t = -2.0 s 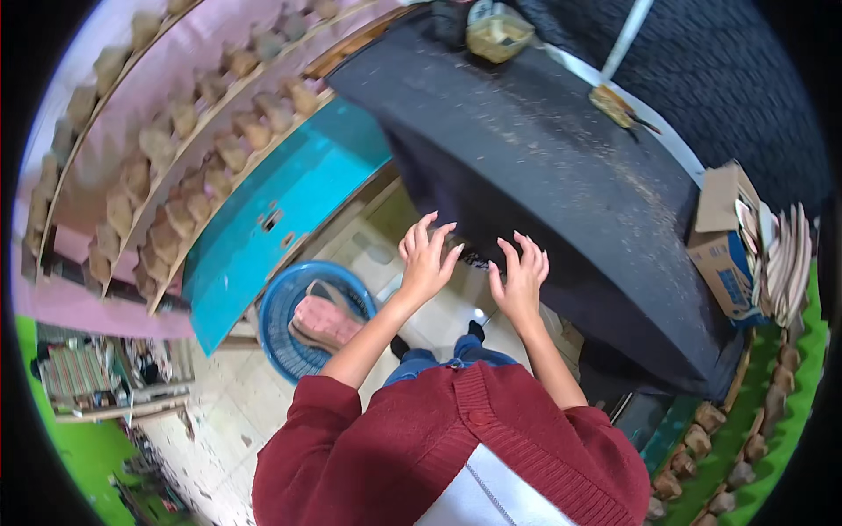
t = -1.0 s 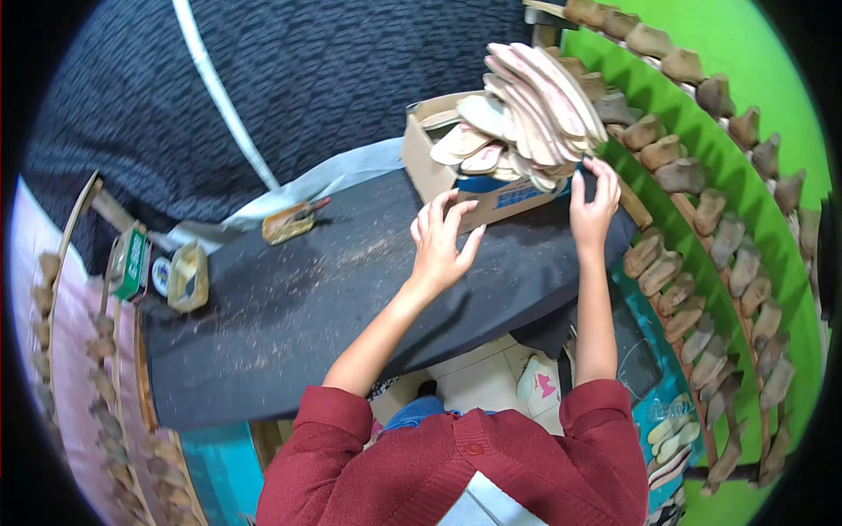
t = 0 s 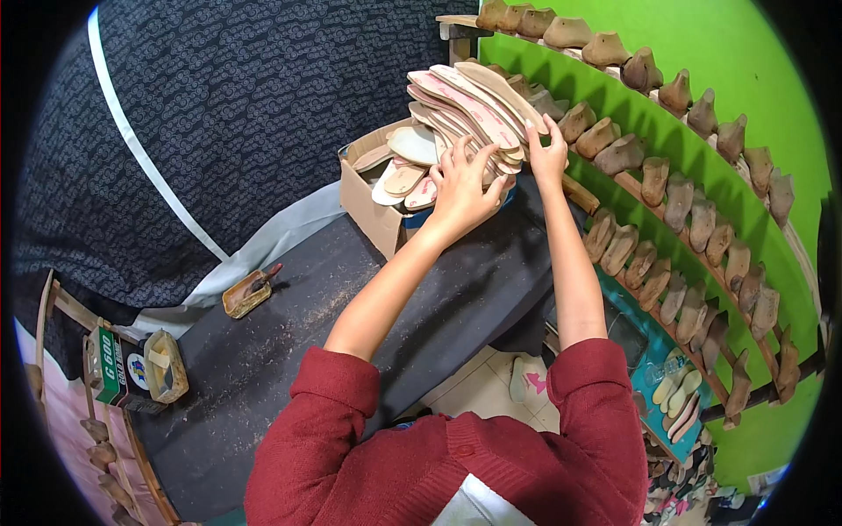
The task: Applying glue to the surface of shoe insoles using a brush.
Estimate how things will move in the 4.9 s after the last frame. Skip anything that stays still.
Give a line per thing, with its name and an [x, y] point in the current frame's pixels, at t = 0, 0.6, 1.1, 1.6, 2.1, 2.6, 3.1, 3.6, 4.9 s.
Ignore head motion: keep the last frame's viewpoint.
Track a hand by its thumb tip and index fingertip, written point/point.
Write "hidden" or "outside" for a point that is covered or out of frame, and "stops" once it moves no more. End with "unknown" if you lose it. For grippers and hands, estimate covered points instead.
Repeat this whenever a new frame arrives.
tan shoe insole: [504, 92] [494, 104] [371, 324] [312, 398] [282, 391] stops
glue brush with reddish handle: [258, 283] [258, 283] [258, 283] [258, 283] [258, 283] [263, 280] [237, 282] [232, 278] [269, 372]
left hand: [503, 182]/[495, 147] [455, 152]/[449, 139] [291, 336]/[304, 344] [267, 430]/[277, 434] [247, 426]/[231, 417] [264, 427]/[254, 409] [254, 418]/[259, 415] [240, 406]/[253, 409] [242, 411]/[254, 407]
right hand: [528, 126]/[544, 116] [544, 172]/[562, 150] [451, 315]/[443, 279] [372, 364]/[344, 341] [320, 335]/[307, 319] [280, 260]/[287, 263] [235, 270]/[240, 267] [240, 264]/[241, 258] [281, 353]/[283, 349]

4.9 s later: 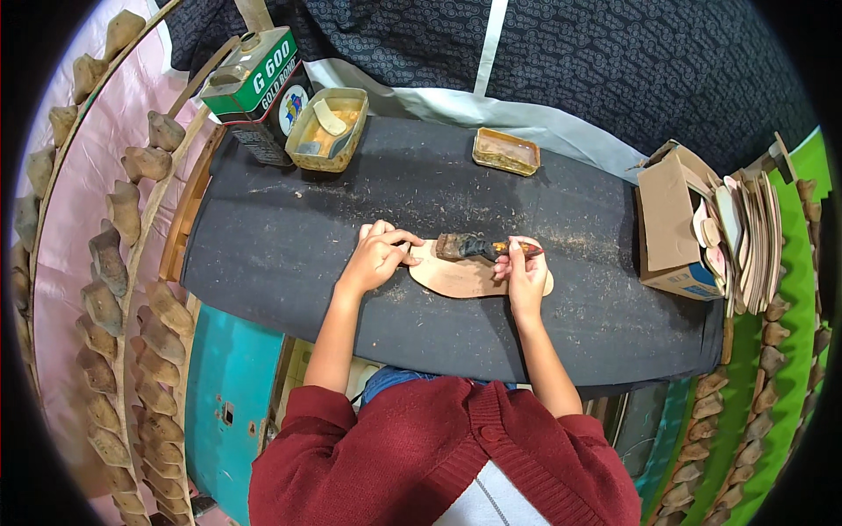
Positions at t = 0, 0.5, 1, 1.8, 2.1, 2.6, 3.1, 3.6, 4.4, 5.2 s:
tan shoe insole: [474, 274] [473, 275] [472, 274] [471, 276] [477, 276] [471, 277] [471, 273] [464, 281] [477, 273] [494, 272]
glue brush with reddish handle: [484, 247] [499, 255] [514, 254] [517, 260] [489, 251] [506, 258] [522, 276] [459, 244] [534, 269] [553, 151]
left hand: [403, 251]/[416, 256] [404, 249]/[416, 255] [402, 252]/[416, 255] [403, 252]/[416, 257] [403, 251]/[417, 255] [403, 252]/[416, 257] [401, 253]/[416, 256] [404, 253]/[417, 257] [409, 284]/[414, 256] [428, 270]/[428, 231]
right hand: [514, 243]/[513, 238] [525, 249]/[526, 246] [541, 247]/[543, 243] [548, 254]/[549, 249] [509, 244]/[512, 240] [536, 251]/[539, 247] [545, 271]/[547, 267] [464, 230]/[475, 225] [559, 258]/[559, 258] [579, 148]/[576, 149]

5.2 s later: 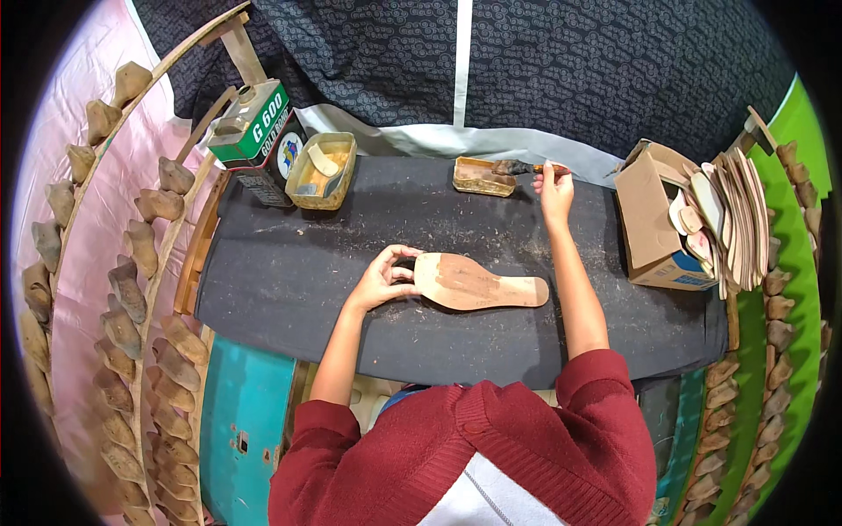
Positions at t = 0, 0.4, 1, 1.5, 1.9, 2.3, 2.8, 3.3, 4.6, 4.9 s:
tan shoe insole: [479, 285] [480, 281] [505, 258] [513, 264] [517, 259] [515, 264] stops
glue brush with reddish handle: [525, 168] [517, 174] [555, 203] [538, 263] [526, 269] [554, 280] [542, 287] [540, 289] [531, 287] [547, 287]
left hand: [419, 290]/[416, 255] [416, 263]/[414, 247] [445, 239]/[445, 228] [462, 242]/[463, 235] [467, 237]/[466, 235] [467, 234]/[464, 236] [464, 234]/[462, 233] [462, 234]/[460, 233] stops
right hand: [550, 162]/[548, 164] [536, 163]/[534, 166] [587, 205]/[579, 205] [574, 257]/[567, 254] [554, 271]/[554, 264] [582, 279]/[584, 275] [574, 283]/[573, 278] stops

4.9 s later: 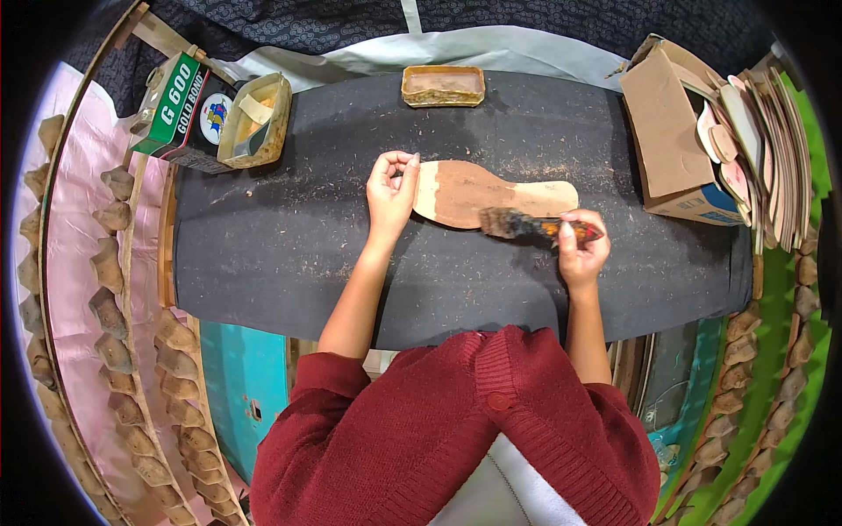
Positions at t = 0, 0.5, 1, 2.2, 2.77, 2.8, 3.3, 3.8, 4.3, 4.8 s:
tan shoe insole: [488, 197] [491, 199] [483, 199] [452, 197] [455, 199] [456, 199] [455, 196] stops
glue brush with reddish handle: [535, 226] [527, 224] [531, 213] [560, 197] [527, 179] [534, 181] [549, 114] [462, 64] [522, 62] [549, 186]
left hand: [416, 162]/[412, 159] [418, 163]/[413, 159] [420, 165]/[413, 157] [385, 157]/[380, 145] stops
right hand: [565, 223]/[568, 215] [554, 220]/[557, 213] [560, 204]/[561, 196] [585, 181]/[586, 179] [550, 163]/[551, 163] [558, 165]/[559, 165] [580, 102]/[578, 100] [468, 46]/[468, 43] [565, 60]/[555, 61] [591, 181]/[581, 177]

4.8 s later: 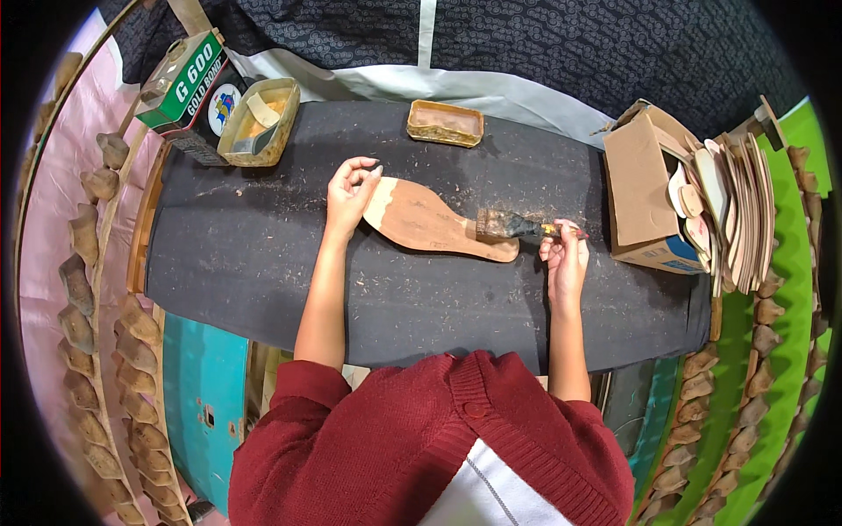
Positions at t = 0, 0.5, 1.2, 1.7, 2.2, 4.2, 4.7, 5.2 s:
glue brush with reddish handle: [528, 227] [551, 241] [550, 237] [559, 238] [560, 241] [517, 248] [535, 255] [545, 262]
right hand: [567, 226]/[557, 222] [584, 231]/[581, 230] [580, 235]/[580, 232] [587, 234]/[587, 231] [586, 235]/[587, 233] [544, 242]/[542, 237] [568, 247]/[568, 246] [572, 254]/[570, 253]

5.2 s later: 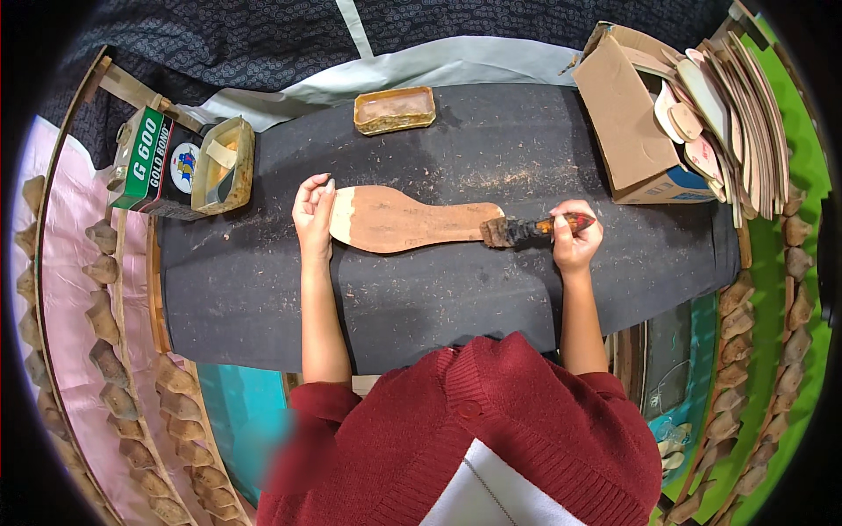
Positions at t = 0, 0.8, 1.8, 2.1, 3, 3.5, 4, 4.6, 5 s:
glue brush with reddish handle: [534, 229] [548, 215] [548, 211] [549, 211] [550, 211] [552, 212] [552, 203] [551, 196] [552, 204]
right hand: [562, 214]/[560, 213] [573, 204]/[571, 202] [580, 194]/[580, 194] [579, 194]/[577, 192] [581, 191]/[579, 191] stops

